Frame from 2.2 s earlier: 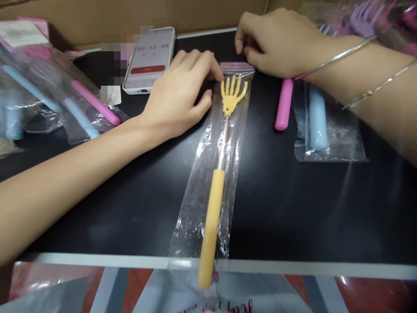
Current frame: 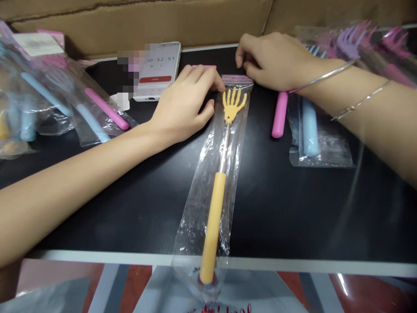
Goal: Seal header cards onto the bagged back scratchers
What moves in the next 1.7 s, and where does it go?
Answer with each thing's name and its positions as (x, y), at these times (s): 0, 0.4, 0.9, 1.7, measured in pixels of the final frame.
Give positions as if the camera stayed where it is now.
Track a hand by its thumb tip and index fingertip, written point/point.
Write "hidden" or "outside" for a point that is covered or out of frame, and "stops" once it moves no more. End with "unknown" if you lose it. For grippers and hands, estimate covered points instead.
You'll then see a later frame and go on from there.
left hand: (214, 99)/(224, 95) (214, 98)/(224, 95) (207, 101)/(220, 94) (205, 102)/(217, 89)

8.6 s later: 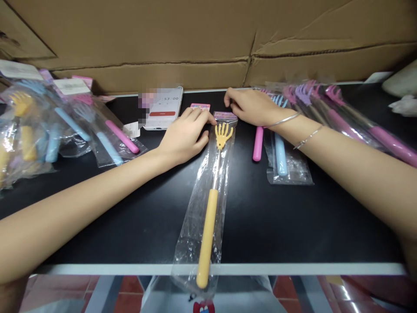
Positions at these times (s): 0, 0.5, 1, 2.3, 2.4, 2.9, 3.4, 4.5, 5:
bagged yellow back scratcher with purple header card: (214, 193) (214, 193) (214, 193) (219, 196) (223, 196) (227, 197) stops
left hand: (204, 131)/(211, 124) (204, 131)/(212, 124) (204, 130)/(213, 125) (205, 131)/(216, 125) (206, 130)/(219, 123) (207, 131)/(222, 124) (208, 132)/(220, 126) stops
right hand: (233, 105)/(225, 105) (233, 105)/(225, 105) (234, 106)/(225, 105) (220, 105)/(221, 94) (220, 103)/(222, 92) (223, 97)/(221, 95) (225, 98)/(219, 101) stops

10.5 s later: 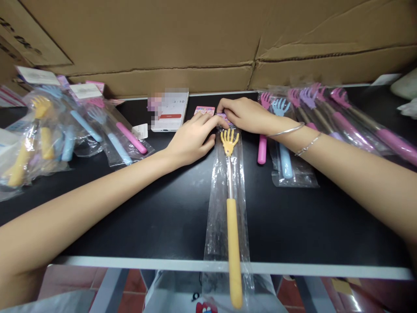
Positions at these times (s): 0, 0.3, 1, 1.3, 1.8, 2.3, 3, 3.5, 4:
left hand: (211, 135)/(224, 127) (211, 135)/(224, 127) (210, 135)/(225, 128) (210, 135)/(225, 128) (210, 135)/(226, 127) (210, 135)/(228, 126) (215, 135)/(227, 130) (216, 138)/(230, 129) (220, 136)/(226, 130)

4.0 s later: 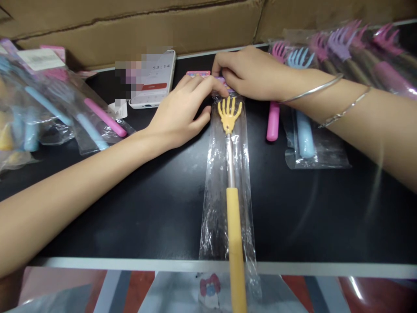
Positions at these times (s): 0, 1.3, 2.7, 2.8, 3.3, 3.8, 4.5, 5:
left hand: (218, 108)/(226, 99) (213, 108)/(225, 99) (211, 109)/(225, 99) (212, 108)/(225, 100) (212, 108)/(225, 101) (211, 108)/(231, 97) (212, 109)/(234, 94) (207, 110)/(226, 99)

